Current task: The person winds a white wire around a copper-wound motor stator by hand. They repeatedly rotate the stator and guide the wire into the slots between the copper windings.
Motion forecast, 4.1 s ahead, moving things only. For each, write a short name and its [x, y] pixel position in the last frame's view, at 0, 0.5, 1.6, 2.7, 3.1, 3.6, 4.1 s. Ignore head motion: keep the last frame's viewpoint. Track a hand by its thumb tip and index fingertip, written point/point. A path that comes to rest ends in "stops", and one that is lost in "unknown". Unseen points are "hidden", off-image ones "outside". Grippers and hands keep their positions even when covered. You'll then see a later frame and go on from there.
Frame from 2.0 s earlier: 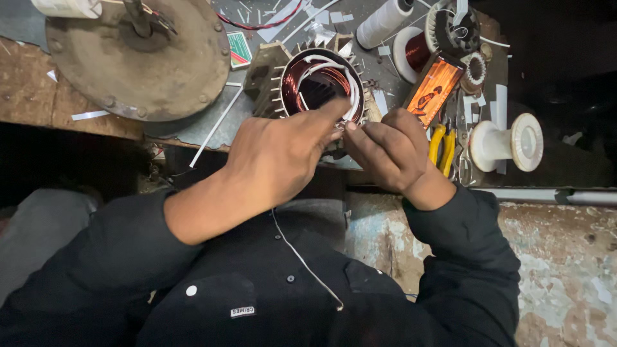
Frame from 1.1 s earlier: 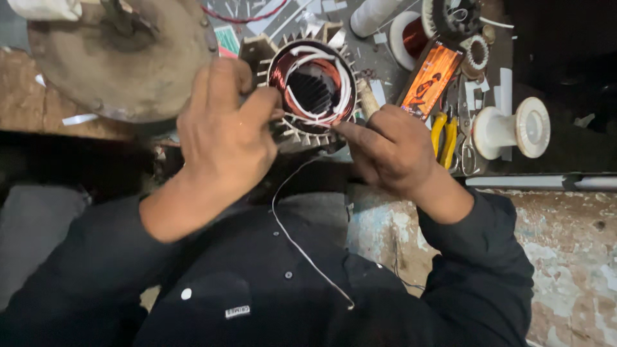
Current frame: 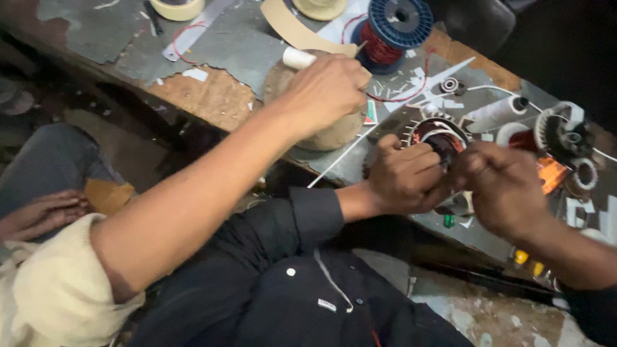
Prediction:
finned motor stator with copper windings: [429, 147] [419, 135] [413, 132] [411, 133] [410, 138] [400, 148] [400, 159]
white binding wire: [326, 270] [365, 232] [368, 257] [385, 245] [365, 230] [350, 247] [371, 222]
left hand: [352, 106]/[354, 104] [414, 193]/[423, 161] [421, 179]/[430, 163] [409, 195]/[424, 163] [383, 195]/[414, 138] [380, 198]/[389, 165] [389, 202]/[410, 130]
right hand: [466, 157]/[461, 183] [430, 199]/[463, 171] [437, 185]/[443, 162] [424, 192]/[449, 158] [401, 194]/[437, 161] [388, 193]/[418, 171] [376, 225]/[393, 207]

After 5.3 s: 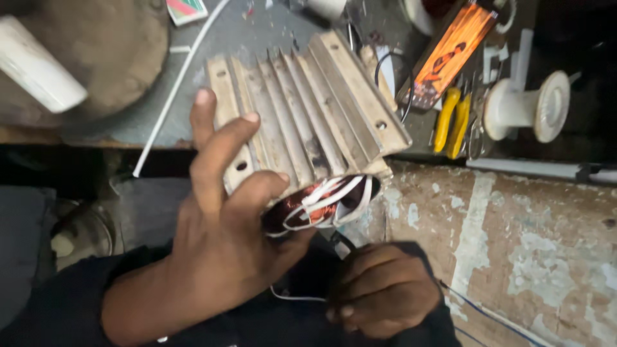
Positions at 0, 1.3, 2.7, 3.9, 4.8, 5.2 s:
finned motor stator with copper windings: [307, 130] [305, 145] [311, 163] [296, 135] [307, 150] [297, 137]
white binding wire: [294, 297] [360, 221] [311, 266] [360, 233] [353, 251] [352, 215]
left hand: [317, 212]/[273, 176] [321, 210]/[284, 184] [321, 222]/[283, 181] [306, 224]/[299, 201] [312, 221]/[303, 182] [311, 225]/[300, 182]
right hand: [361, 321]/[355, 308] [373, 226]/[390, 224] [330, 319]/[330, 302] [482, 346]/[464, 342] [463, 312]/[436, 332] [425, 316]/[370, 281]

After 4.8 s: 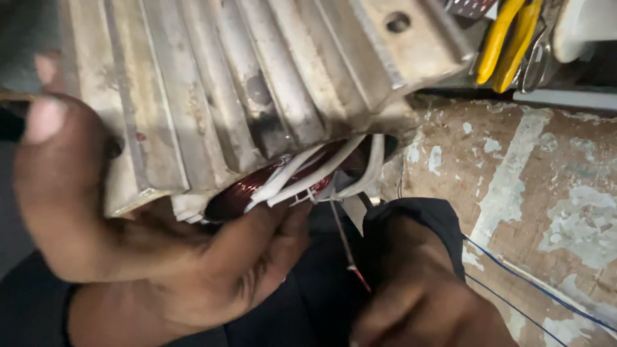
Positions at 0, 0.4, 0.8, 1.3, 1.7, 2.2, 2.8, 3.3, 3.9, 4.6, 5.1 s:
finned motor stator with copper windings: [260, 96] [240, 73] [232, 65] [309, 210] [320, 241] [253, 151] [236, 116] [242, 103] [248, 106] [236, 105] [235, 96]
white binding wire: [342, 236] [333, 202] [346, 228] [351, 210] [343, 179] [355, 150] [354, 315] [332, 242] [355, 203] [338, 206] [322, 266]
left hand: [274, 207]/[254, 152] [273, 213]/[248, 152] [264, 207]/[241, 173] [273, 282]/[280, 266] [316, 294]/[312, 274] [246, 231]/[244, 189] [267, 240]/[253, 208] [273, 227]/[260, 214] [276, 233]/[253, 218] [283, 232]/[255, 211] [284, 225]/[255, 211]
right hand: outside outside/[349, 303] outside/[341, 306] [407, 340]/[382, 315] [418, 319]/[402, 299] [425, 269]/[420, 255] [304, 185]/[317, 179] [331, 296]/[328, 271] [457, 245]/[424, 255] [327, 222]/[342, 194] [314, 319]/[332, 283]

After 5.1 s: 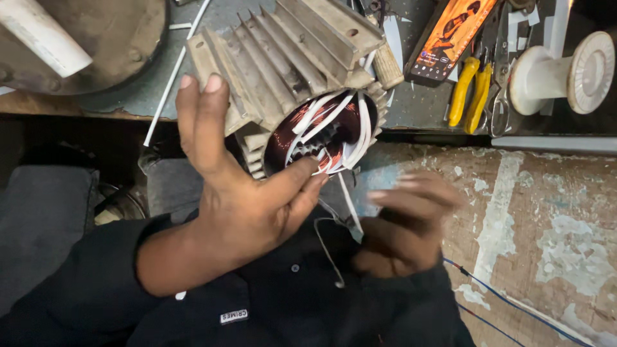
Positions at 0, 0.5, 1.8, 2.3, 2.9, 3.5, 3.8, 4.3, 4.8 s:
finned motor stator with copper windings: [301, 92] [298, 95] [297, 81] [302, 92] [306, 91] [310, 94] [306, 96] [323, 83] [335, 70]
white binding wire: [347, 200] [316, 244] [337, 260] [344, 237] [352, 195] [326, 238] [340, 231] [355, 297] [385, 333]
left hand: [319, 180]/[304, 163] [312, 186]/[304, 166] [299, 177]/[299, 154] [311, 182]/[306, 166] [318, 181]/[320, 168] [326, 193]/[315, 168] [331, 180]/[306, 166] [334, 141]/[309, 114] [372, 166]/[358, 111]
right hand: [341, 239]/[353, 214] [338, 181]/[332, 174] [338, 156]/[322, 146] [357, 177]/[354, 166] [357, 216]/[357, 218] [375, 223]/[385, 239] [366, 244]/[369, 255] [415, 275]/[387, 244] [457, 255]/[415, 217]

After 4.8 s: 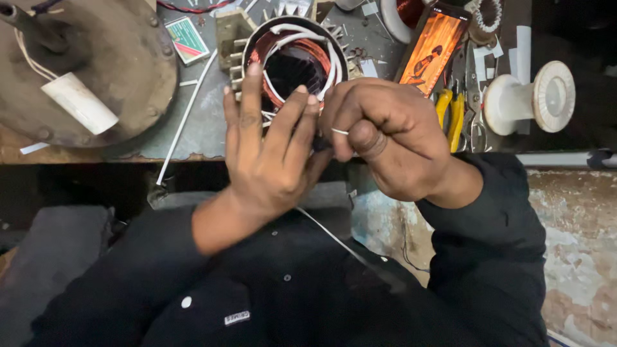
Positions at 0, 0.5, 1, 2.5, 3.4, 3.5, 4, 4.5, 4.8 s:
finned motor stator with copper windings: [291, 67] [302, 66] [307, 72] [311, 88] [300, 76] [299, 77] [299, 72] [294, 74] [293, 70]
white binding wire: [323, 229] [327, 114] [331, 114] hidden [327, 170] [324, 174] [357, 165] [340, 137] [345, 137]
left hand: [334, 146]/[312, 96] [312, 153]/[309, 91] [299, 112]/[297, 75] [290, 157]/[301, 123] [286, 149]/[281, 128] [287, 148]/[278, 127] [294, 136]/[283, 117] [293, 141]/[275, 127] [288, 137]/[276, 119]
right hand: [347, 133]/[346, 150] outside/[324, 29] [367, 8]/[349, 51] unknown

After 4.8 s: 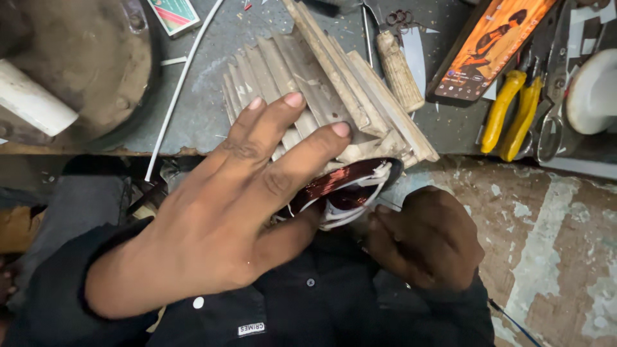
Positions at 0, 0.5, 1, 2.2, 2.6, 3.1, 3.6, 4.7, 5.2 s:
finned motor stator with copper windings: [323, 130] [335, 135] [332, 164] [338, 177] [332, 172] [331, 193] [333, 186] [344, 207] [347, 204]
white binding wire: [388, 202] [335, 198] [329, 241] [341, 199] [336, 201] [339, 270] [336, 236] [366, 337] [390, 234]
left hand: [312, 230]/[296, 209] [318, 231]/[307, 211] [311, 249]/[305, 234] [309, 245]/[311, 227] [314, 246]/[310, 230] [310, 250]/[311, 235] [318, 257]/[311, 241] [307, 273]/[317, 252] [318, 270]/[323, 248]
right hand: [371, 219]/[389, 215] [326, 192]/[338, 170] [339, 206]/[343, 193] [333, 202]/[344, 188] [335, 205]/[344, 189] [349, 227]/[358, 216] [336, 244]/[349, 244] outside [452, 313]/[442, 299]

